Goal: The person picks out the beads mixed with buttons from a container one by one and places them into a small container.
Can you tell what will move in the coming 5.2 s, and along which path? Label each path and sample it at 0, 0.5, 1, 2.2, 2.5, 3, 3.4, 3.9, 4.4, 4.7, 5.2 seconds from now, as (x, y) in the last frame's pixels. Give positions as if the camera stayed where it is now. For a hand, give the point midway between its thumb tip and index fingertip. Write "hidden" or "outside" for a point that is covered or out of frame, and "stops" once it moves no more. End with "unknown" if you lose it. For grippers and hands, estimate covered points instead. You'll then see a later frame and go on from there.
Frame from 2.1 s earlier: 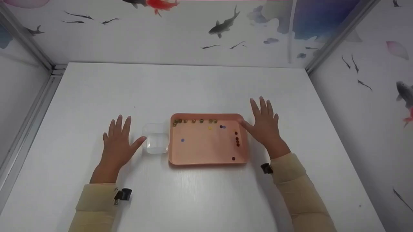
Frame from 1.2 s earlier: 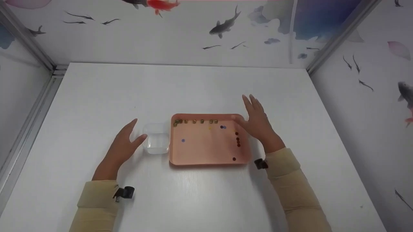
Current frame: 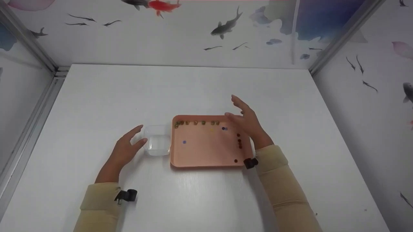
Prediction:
right hand: (231, 105) (227, 106) (225, 106) (221, 115) (220, 118) (220, 121) stops

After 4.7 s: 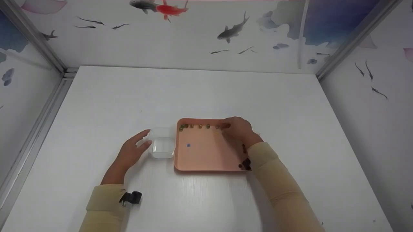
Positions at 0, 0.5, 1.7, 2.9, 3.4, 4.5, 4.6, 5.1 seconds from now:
small translucent bead: (222, 127) (222, 127) (221, 127) (217, 124) (213, 121) (198, 121) (196, 121) (188, 124)
right hand: (225, 127) (224, 128) (223, 128) (218, 124) (213, 120) (199, 119) (198, 119) (191, 122)

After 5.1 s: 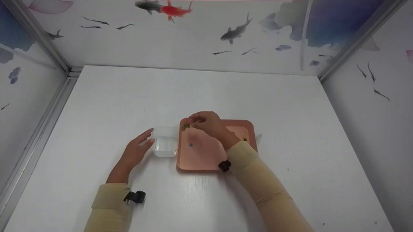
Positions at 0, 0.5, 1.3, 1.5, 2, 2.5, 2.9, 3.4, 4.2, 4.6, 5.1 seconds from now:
small translucent bead: (191, 124) (184, 126) (174, 128) (172, 128) (167, 131) (166, 134) (165, 136) (165, 138) hidden hidden (166, 155)
right hand: (194, 122) (187, 125) (176, 128) (174, 128) (170, 131) (169, 134) (168, 137) (168, 139) (167, 136) (168, 136) unknown

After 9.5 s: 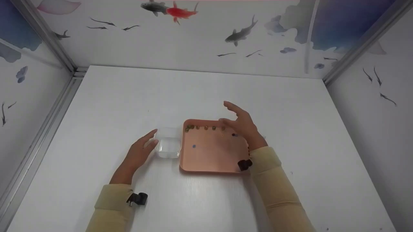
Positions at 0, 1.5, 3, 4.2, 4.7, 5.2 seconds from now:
right hand: (225, 112) (226, 121) (226, 130) stops

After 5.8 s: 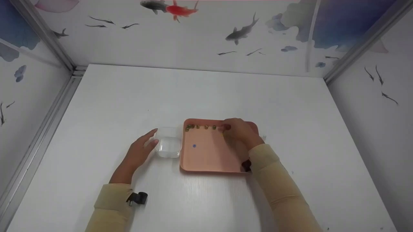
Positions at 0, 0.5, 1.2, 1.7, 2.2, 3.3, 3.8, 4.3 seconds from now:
small translucent bead: (223, 128) (222, 127) (218, 125) (216, 123) (214, 121) (198, 123) (191, 127) (183, 130)
right hand: (225, 131) (226, 128) (220, 126) (219, 124) (215, 122) (201, 122) (193, 127) (185, 130)

